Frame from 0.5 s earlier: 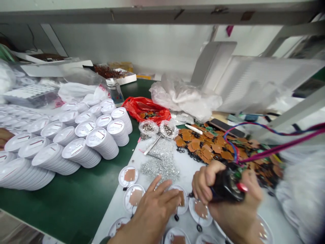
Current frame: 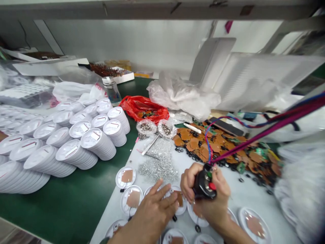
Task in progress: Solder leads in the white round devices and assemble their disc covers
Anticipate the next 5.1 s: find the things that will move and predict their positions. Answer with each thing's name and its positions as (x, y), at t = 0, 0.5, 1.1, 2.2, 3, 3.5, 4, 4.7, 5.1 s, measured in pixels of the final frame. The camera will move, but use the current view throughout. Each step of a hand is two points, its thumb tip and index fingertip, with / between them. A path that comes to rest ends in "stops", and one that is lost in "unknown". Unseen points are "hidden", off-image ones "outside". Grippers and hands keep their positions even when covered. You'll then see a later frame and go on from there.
black electric screwdriver: (204, 185) (230, 169) (230, 170) (239, 173) (207, 192) (218, 194) (252, 210) (254, 194) (252, 193)
left hand: (175, 208)/(180, 207) (176, 214)/(182, 209) (170, 190)/(188, 183) (190, 193)/(188, 191) (177, 205)/(180, 206) (176, 213)/(181, 208) (171, 207)/(179, 205) (163, 175)/(172, 179) (164, 167)/(171, 173)
right hand: (213, 168)/(191, 186) (260, 153)/(221, 171) (253, 153)/(219, 171) (271, 151)/(230, 174) (219, 174)/(195, 197) (235, 179)/(206, 202) (272, 206)/(230, 203) (293, 180)/(240, 195) (284, 183)/(236, 198)

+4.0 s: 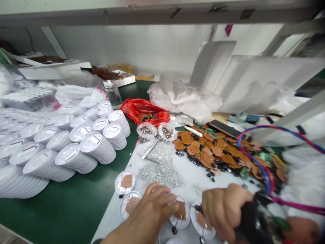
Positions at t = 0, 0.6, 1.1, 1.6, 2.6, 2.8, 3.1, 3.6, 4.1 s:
black electric screwdriver: (258, 222) (260, 205) (257, 204) (255, 199) (239, 175) (244, 180) (246, 184) (205, 187) (194, 191)
left hand: (171, 214)/(180, 212) (164, 179)/(173, 184) (165, 172)/(171, 178) (167, 172)/(176, 178) (185, 184)/(186, 185) (185, 191)/(185, 194) (189, 198)/(187, 200) (191, 243)/(183, 217) (183, 227)/(179, 219)
right hand: (280, 220)/(233, 214) (302, 191)/(245, 205) (293, 194)/(241, 209) (285, 181)/(239, 198) (283, 157)/(227, 175) (293, 161)/(235, 183) (291, 160)/(235, 187) (219, 170)/(193, 191) (201, 176)/(181, 197)

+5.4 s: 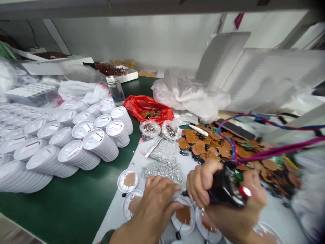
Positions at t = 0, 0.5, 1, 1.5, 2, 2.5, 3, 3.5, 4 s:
black electric screwdriver: (225, 186) (230, 182) (180, 191) (171, 196) (184, 190) (199, 197) (192, 198) (188, 198) (173, 203)
left hand: (179, 203)/(182, 197) (177, 198)/(175, 203) (156, 215)/(163, 211) (159, 217)/(163, 213) (158, 213)/(163, 211) (167, 205)/(167, 210) (162, 208)/(161, 219) (157, 207)/(163, 213) (158, 213)/(162, 215)
right hand: (256, 168)/(211, 191) (268, 155)/(221, 187) (193, 172)/(170, 195) (180, 179)/(161, 203) (194, 171)/(173, 191) (229, 171)/(187, 202) (212, 170)/(177, 207) (209, 171)/(175, 203) (182, 183)/(160, 211)

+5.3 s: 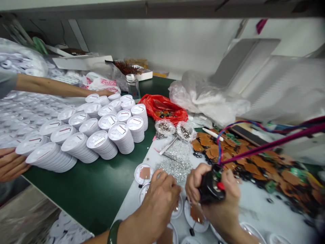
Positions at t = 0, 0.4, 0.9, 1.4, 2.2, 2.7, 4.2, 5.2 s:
black electric screwdriver: (211, 186) (216, 188) (232, 192) (224, 181) (188, 178) (197, 179) (169, 179) (166, 167)
left hand: (179, 193)/(182, 198) (183, 198)/(184, 201) (179, 199)/(181, 208) (177, 198)/(179, 210) (176, 214)/(175, 211) (175, 215)/(175, 211) (148, 205)/(157, 203) (149, 207)/(155, 204)
right hand: (224, 167)/(200, 186) (233, 170)/(202, 190) (264, 170)/(218, 194) (254, 155)/(216, 183) (198, 161)/(178, 182) (211, 162)/(183, 182) (182, 160)/(159, 183) (175, 150)/(158, 169)

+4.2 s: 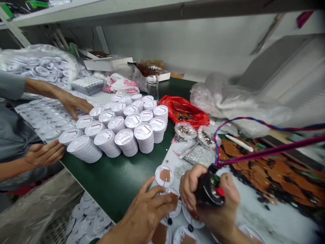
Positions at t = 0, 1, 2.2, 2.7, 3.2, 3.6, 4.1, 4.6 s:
black electric screwdriver: (209, 188) (200, 174) (243, 187) (255, 197) (245, 195) (251, 200) (246, 198) (227, 197)
left hand: (171, 209)/(180, 208) (171, 211)/(177, 209) (174, 196)/(178, 201) (173, 198)/(178, 204) (183, 208)/(184, 211) (182, 208)/(186, 213) (182, 210)/(185, 216) (173, 209)/(178, 212)
right hand: (225, 171)/(195, 191) (212, 158)/(190, 175) (282, 161)/(233, 188) (306, 170)/(244, 196) (284, 169)/(231, 197) (296, 172)/(240, 201) (292, 170)/(237, 201) (256, 168)/(211, 198)

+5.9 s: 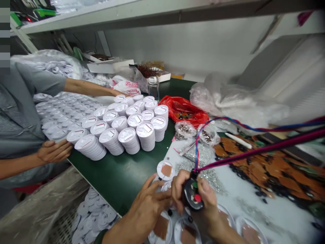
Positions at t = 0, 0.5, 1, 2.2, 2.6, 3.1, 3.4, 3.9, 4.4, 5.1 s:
black electric screwdriver: (192, 193) (261, 187) (222, 168) (209, 166) (206, 166) (219, 167) (215, 164) (186, 170) (183, 170) (200, 165)
left hand: (172, 202)/(180, 208) (189, 218)/(188, 209) (187, 207)/(184, 210) (172, 182)/(178, 177) (173, 182)/(180, 177) (177, 181)/(180, 187) (174, 184)/(176, 190) (170, 204)/(178, 200) (171, 203)/(178, 200) (173, 205)/(177, 201)
right hand: (200, 179)/(181, 200) (302, 168)/(246, 188) (242, 154)/(210, 170) (219, 152)/(194, 168) (219, 152)/(194, 168) (245, 144)/(210, 167) (242, 139)/(208, 166) (194, 155)/(177, 174) (191, 156)/(174, 174) (215, 150)/(192, 167)

